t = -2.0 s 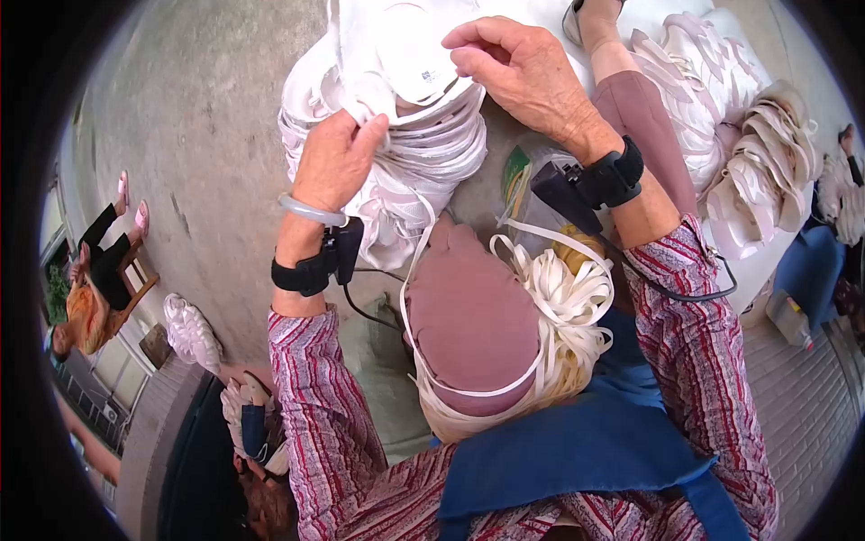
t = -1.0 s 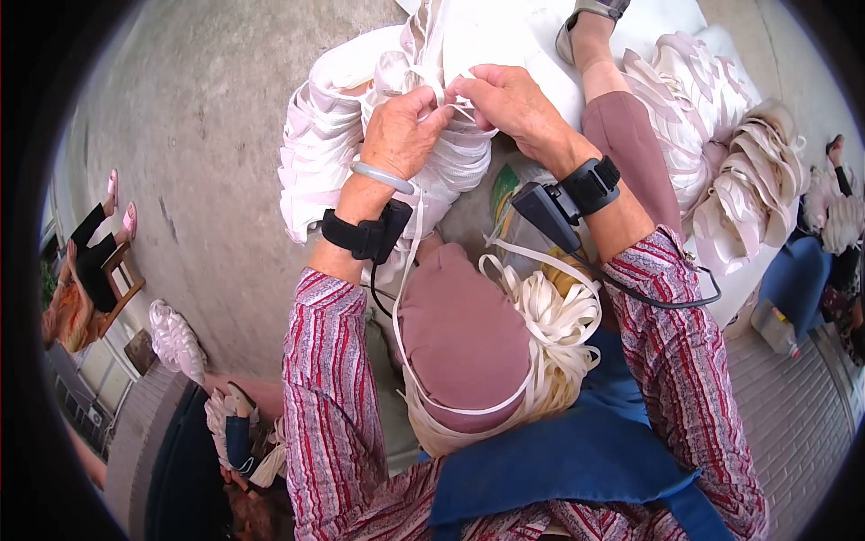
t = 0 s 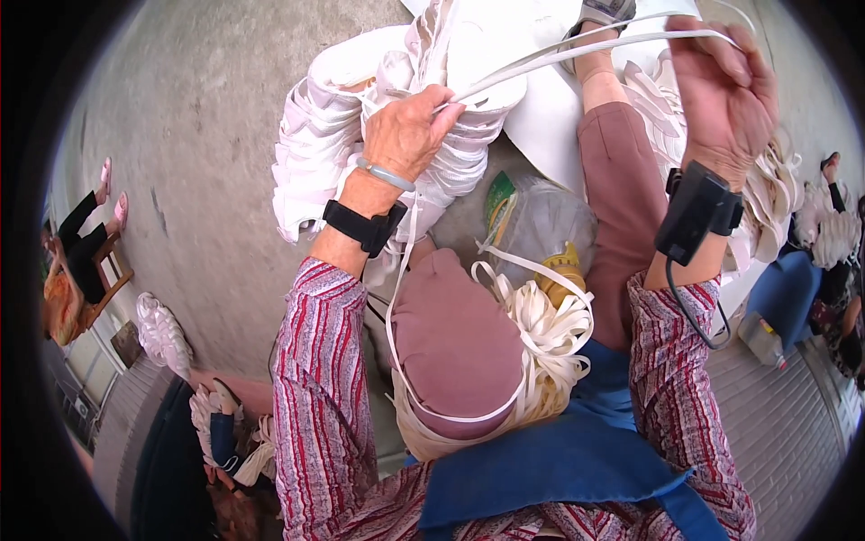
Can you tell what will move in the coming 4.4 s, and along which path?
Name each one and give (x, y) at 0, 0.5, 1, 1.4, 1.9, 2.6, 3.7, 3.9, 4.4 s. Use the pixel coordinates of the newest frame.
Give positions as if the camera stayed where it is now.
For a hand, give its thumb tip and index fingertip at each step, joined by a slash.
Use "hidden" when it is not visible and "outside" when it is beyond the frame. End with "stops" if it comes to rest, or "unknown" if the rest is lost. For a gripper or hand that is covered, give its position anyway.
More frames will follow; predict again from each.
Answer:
bundle of pink and white shoe uppers: (399, 128) (397, 130) (403, 124) (398, 130) (398, 130) (390, 117) (372, 145) stops
white shoelace: (541, 60) (548, 30) (500, 72) (448, 95) (471, 96) (414, 77) (406, 96) (398, 101) (389, 114)
left hand: (455, 109)/(446, 100) (422, 81)/(432, 95) (394, 74)/(414, 81) (388, 74)/(417, 86) (399, 81)/(418, 93) (420, 94)/(418, 92) (396, 89)/(409, 93) (390, 86)/(397, 93) (381, 85)/(387, 80)
right hand: (755, 49)/(758, 61) (707, 33)/(691, 29) (659, 24)/(637, 25) (475, 95)/(478, 95) (511, 75)/(516, 95) outside (418, 107)/(418, 87) (406, 112)/(412, 93) (403, 127)/(398, 111)

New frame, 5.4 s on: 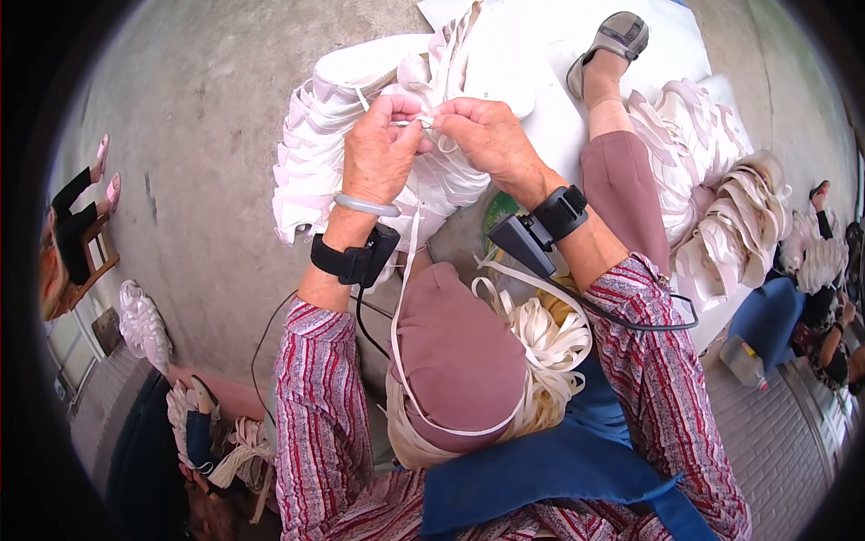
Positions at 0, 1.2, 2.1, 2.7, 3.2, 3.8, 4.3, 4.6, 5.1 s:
white shoelace: (424, 122) (415, 120) (413, 104) (427, 108) (411, 116) (429, 95) (359, 71) stops
left hand: (419, 120)/(415, 110) (396, 123)/(389, 123) (348, 122)/(347, 118) (371, 145)/(373, 146) (374, 143)/(378, 144) (376, 234)/(373, 210) (388, 226)/(380, 183) (385, 218)/(375, 175) (390, 219)/(374, 178)
right hand: (440, 121)/(433, 124) (444, 120)/(439, 130) (489, 83)/(489, 91) (493, 72)/(498, 79) (495, 78)/(498, 82) (526, 91)/(522, 69) (515, 115)/(513, 92) (494, 107)/(507, 102) (481, 123)/(497, 101)

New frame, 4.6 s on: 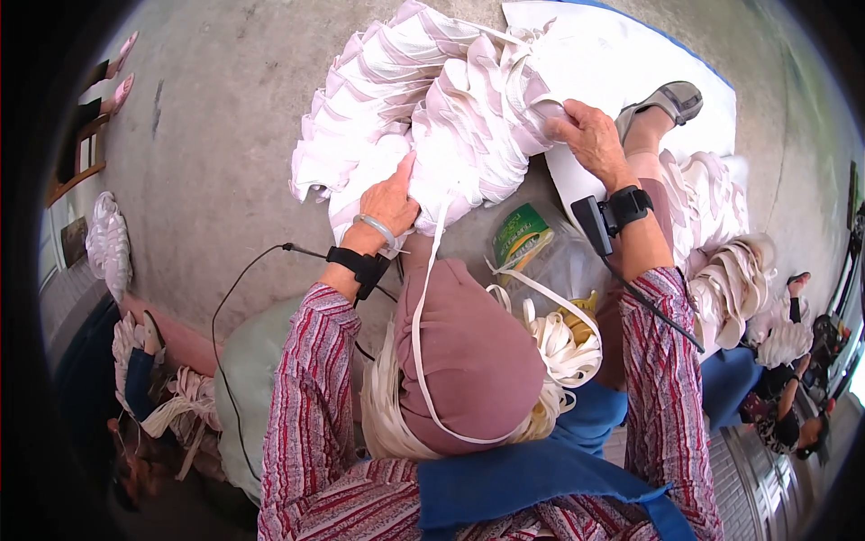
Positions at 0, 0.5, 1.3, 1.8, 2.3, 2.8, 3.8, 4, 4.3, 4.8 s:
bundle of pink and white shoe uppers: (439, 119) (435, 120) (461, 170) (437, 158) (443, 165) (430, 159) (427, 154) (437, 150) (435, 154) (421, 163)
left hand: (406, 198)/(408, 152) (410, 200)/(405, 154) (404, 177)/(411, 182) (396, 206)/(392, 200) (383, 213)/(373, 188) (403, 235)/(362, 174) (374, 200)/(391, 207) (377, 196)/(397, 204) (370, 197)/(390, 208) (355, 207)/(381, 213)
right hand: (553, 126)/(564, 126) (534, 136)/(552, 121) (511, 132)/(527, 125) (513, 135)/(529, 128) (515, 242)/(533, 214) (495, 201)/(512, 196) (458, 99)/(472, 99) (500, 166)/(512, 132) (507, 180)/(515, 146) (454, 192)/(454, 171)

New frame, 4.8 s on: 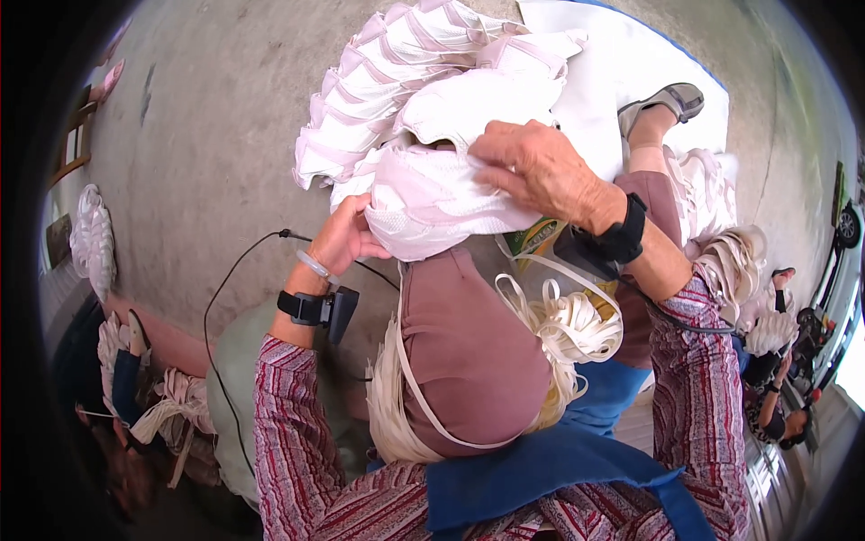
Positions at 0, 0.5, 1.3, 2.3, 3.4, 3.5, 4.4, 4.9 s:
bundle of pink and white shoe uppers: (439, 146) (430, 126) (424, 121) (437, 112) (451, 104) (448, 102) (437, 74) (446, 87)
left hand: (368, 190)/(391, 198) (413, 207)/(372, 173) (398, 175)/(369, 167) (417, 186)/(377, 132) (408, 152)/(373, 95) (406, 154)/(371, 98) (376, 133)/(370, 103) (415, 171)/(398, 128)
right hand: (482, 175)/(482, 154) (467, 94)/(473, 77) (483, 140)/(490, 148) (480, 89)/(509, 98) (534, 144)/(500, 134) (533, 141)/(500, 132) (529, 39)/(554, 43) (555, 23)/(578, 14)

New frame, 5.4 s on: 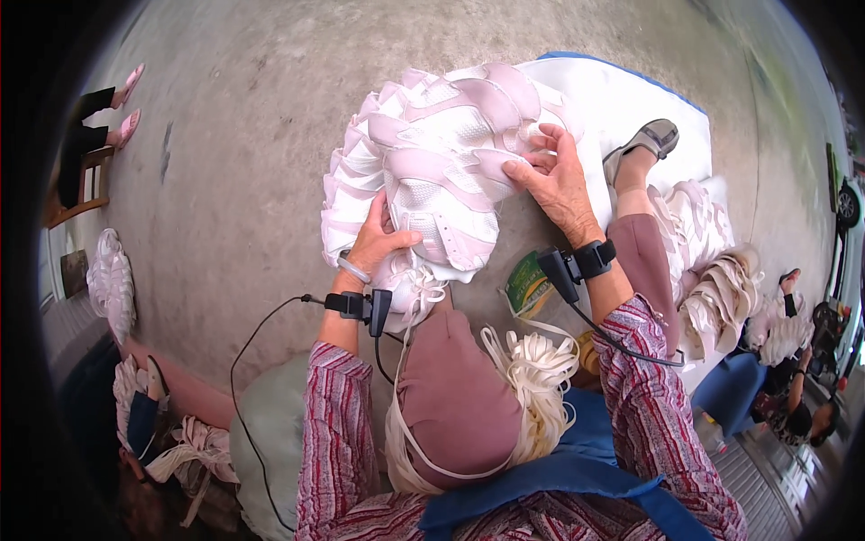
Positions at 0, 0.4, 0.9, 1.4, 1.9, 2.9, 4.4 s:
left hand: (417, 230)/(395, 189) (375, 155)/(379, 151) (414, 166)/(403, 163) (430, 190)/(405, 170) (435, 202)/(414, 185) (390, 153)/(373, 154) (414, 196)/(418, 197)
right hand: (507, 166)/(537, 132) (491, 180)/(499, 185) (463, 196)/(462, 187) (478, 170)/(483, 165) (526, 142)/(543, 130) (520, 127)/(503, 145) (505, 110)/(514, 121)

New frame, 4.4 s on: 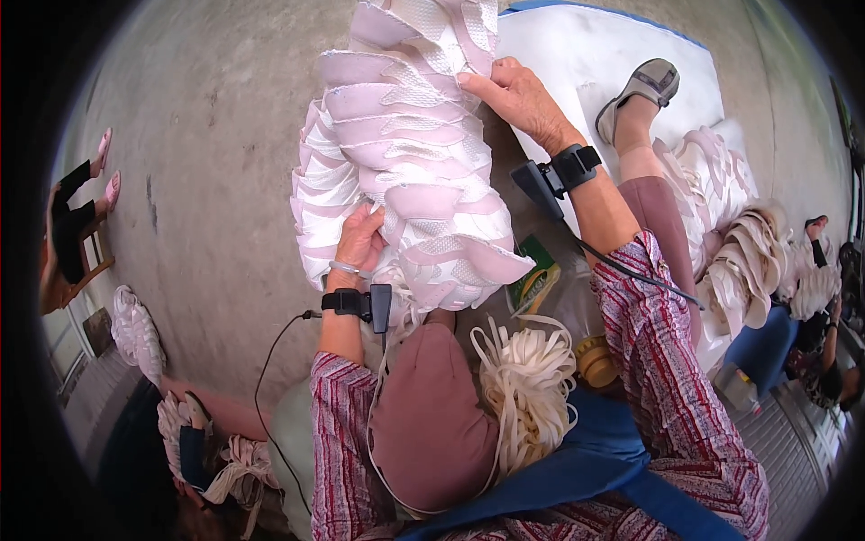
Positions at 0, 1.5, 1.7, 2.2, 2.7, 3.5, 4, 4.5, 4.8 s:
bundle of pink and white shoe uppers: (412, 162) (494, 443) (573, 489) (561, 387) (565, 315) (545, 399) (553, 398) (585, 469) (572, 446)
left hand: (383, 203)/(390, 201) (304, 461)/(295, 425) outside (489, 395)/(451, 398) (460, 356)/(474, 319) (469, 458)/(474, 420) (408, 495)/(428, 431) (508, 486)/(496, 423) (446, 452)/(442, 397)
right hand: (454, 88)/(475, 96) (613, 481)/(595, 400) (680, 435)/(661, 397) (671, 314)/(651, 291) (677, 269)/(656, 237) (656, 298)/(635, 277) (662, 325)/(650, 303) (567, 528)/(642, 508) outside/(624, 521)

